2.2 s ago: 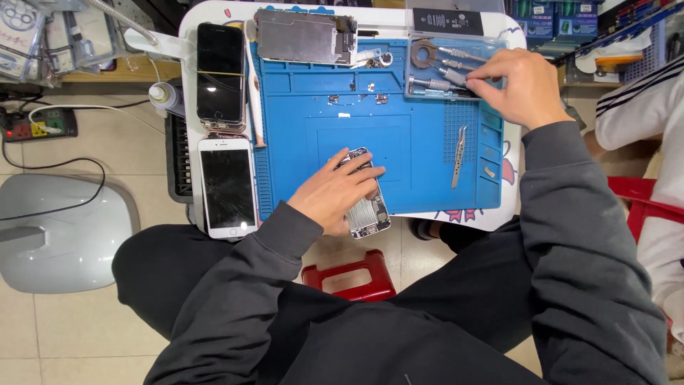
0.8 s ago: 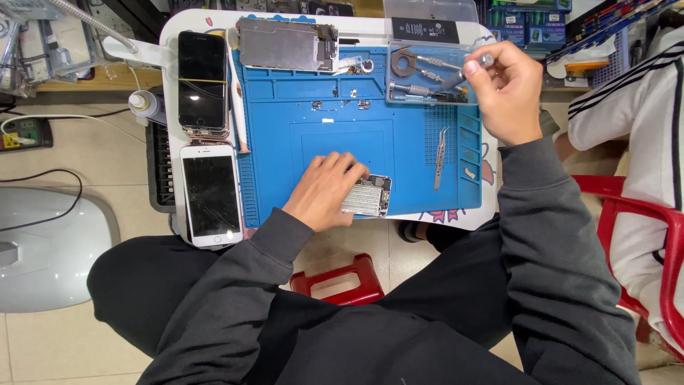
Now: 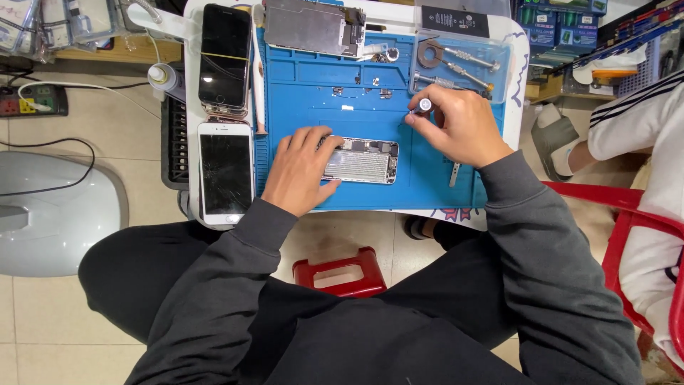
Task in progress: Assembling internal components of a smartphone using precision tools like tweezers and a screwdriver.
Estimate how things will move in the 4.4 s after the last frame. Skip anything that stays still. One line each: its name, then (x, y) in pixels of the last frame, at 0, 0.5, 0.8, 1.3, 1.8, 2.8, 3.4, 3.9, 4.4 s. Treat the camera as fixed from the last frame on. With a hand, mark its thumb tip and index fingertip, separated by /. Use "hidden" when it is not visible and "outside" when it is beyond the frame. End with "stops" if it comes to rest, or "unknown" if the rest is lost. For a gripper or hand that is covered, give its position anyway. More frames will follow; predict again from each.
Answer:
gray precision screwdriver: (419, 109) (397, 117) (379, 122) (377, 119) (373, 125) (374, 122) (370, 126) stops
left hand: (332, 179)/(340, 144) (342, 176)/(346, 148) (343, 176)/(344, 153) (343, 176)/(348, 154) (343, 175)/(349, 153) (358, 176)/(361, 148) stops
right hand: (415, 113)/(413, 106) (382, 122)/(383, 113) (369, 128)/(368, 120) (369, 126)/(366, 119) (365, 129)/(363, 122) (367, 128)/(367, 108) (368, 119)/(367, 116) stops

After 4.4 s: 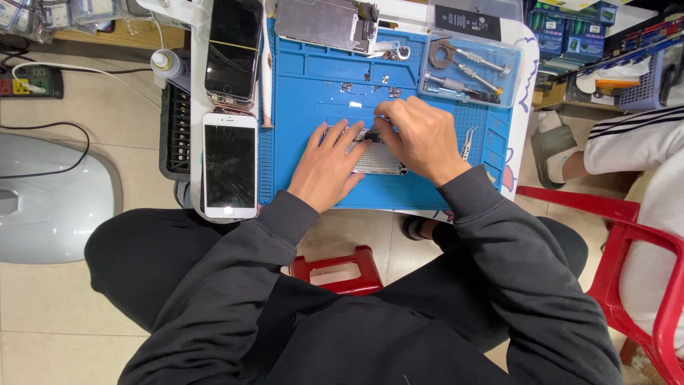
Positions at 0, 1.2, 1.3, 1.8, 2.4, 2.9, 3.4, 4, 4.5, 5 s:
right hand: (378, 117)/(379, 115) (386, 117)/(379, 115) (388, 118)/(382, 114) (389, 122)/(382, 118) (391, 121)/(383, 115) (389, 121)/(384, 116) (385, 125)/(383, 117) (386, 137)/(381, 131) stops

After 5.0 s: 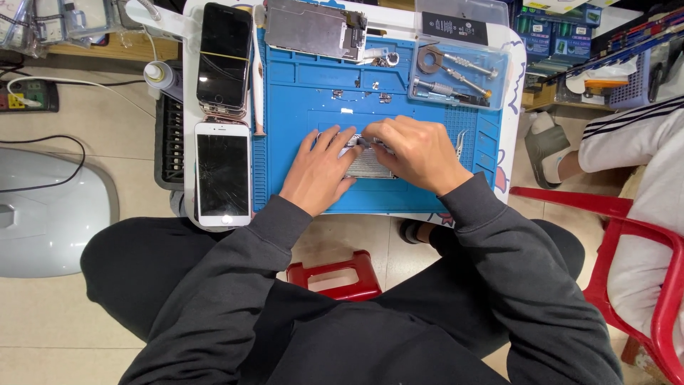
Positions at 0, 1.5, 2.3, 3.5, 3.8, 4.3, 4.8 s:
gray precision screwdriver: (370, 141) (370, 139) (373, 137) (378, 137) (392, 122) (480, 70) (465, 81)
right hand: (378, 141)/(368, 134) (378, 136)/(375, 131) (369, 138)/(370, 128) (376, 138)/(371, 129) (383, 123)/(386, 120) (469, 70)/(476, 66) (461, 86)/(465, 81)

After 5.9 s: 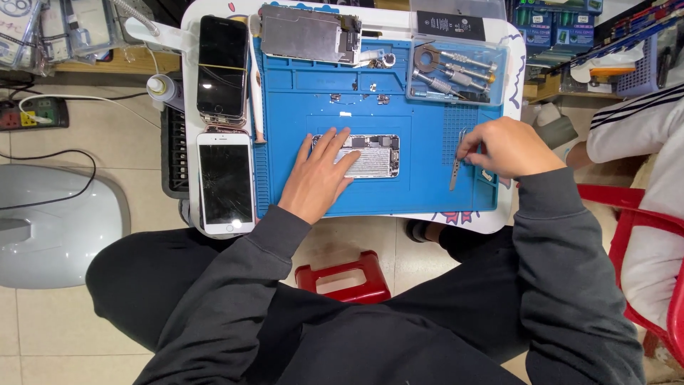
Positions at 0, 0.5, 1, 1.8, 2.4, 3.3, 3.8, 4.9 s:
metal tweezers: (456, 161) (453, 163) (452, 129) (392, 116) (375, 116) (365, 130) stops
right hand: (468, 158)/(461, 157) (464, 157)/(456, 149) (444, 120)/(439, 120) (382, 116)/(384, 112) (373, 120)/(376, 116) (364, 131)/(359, 130) stops

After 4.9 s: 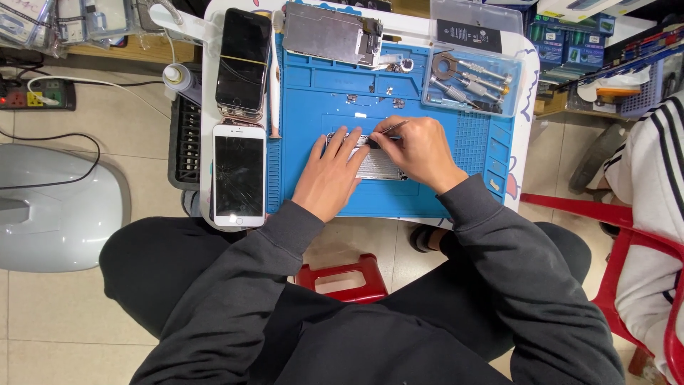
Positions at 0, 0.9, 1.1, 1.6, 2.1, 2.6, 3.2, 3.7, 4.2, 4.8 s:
metal tweezers: (389, 130) (390, 130) (392, 129) (423, 130) (432, 136) (440, 144) (441, 143) (444, 143) (466, 156) (459, 182)
left hand: (358, 177)/(365, 150) (358, 177)/(365, 150) (358, 178)/(365, 151) (370, 157)/(374, 145) (380, 157)/(385, 153) (390, 162)/(392, 160) (393, 162)/(395, 161) (392, 162)/(396, 161) (395, 158)/(400, 158) (398, 159)/(404, 158)
right hand: (378, 133)/(376, 134) (377, 132)/(375, 133) (376, 131)/(375, 133) (397, 137)/(392, 148) (404, 144)/(400, 149) (413, 150)/(407, 154) (414, 149)/(408, 150) (414, 148)/(409, 152) (425, 157)/(428, 147) (423, 168)/(422, 171)

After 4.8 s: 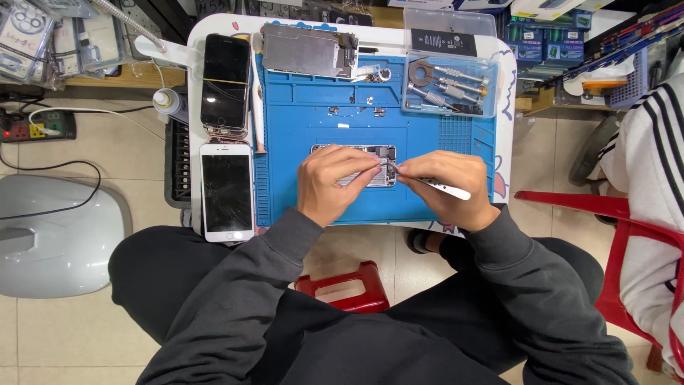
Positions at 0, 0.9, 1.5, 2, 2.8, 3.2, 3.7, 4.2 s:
metal tweezers: (433, 184) (430, 185) (436, 188) (452, 149) (445, 153) (445, 155) (445, 153) (464, 140)
left hand: (375, 165)/(381, 164) (377, 167)/(382, 165) (382, 171)/(389, 170) (350, 164)/(353, 151) (350, 159)/(354, 152) (350, 159)/(354, 153) (350, 159)/(354, 152) (345, 156)/(353, 151)
right hand: (398, 172)/(396, 176) (395, 173)/(391, 178) (401, 177)/(400, 181) (433, 146)/(433, 143) (426, 153)/(425, 149) (427, 153)/(425, 150) (426, 153)/(426, 149) (446, 140)/(446, 135)

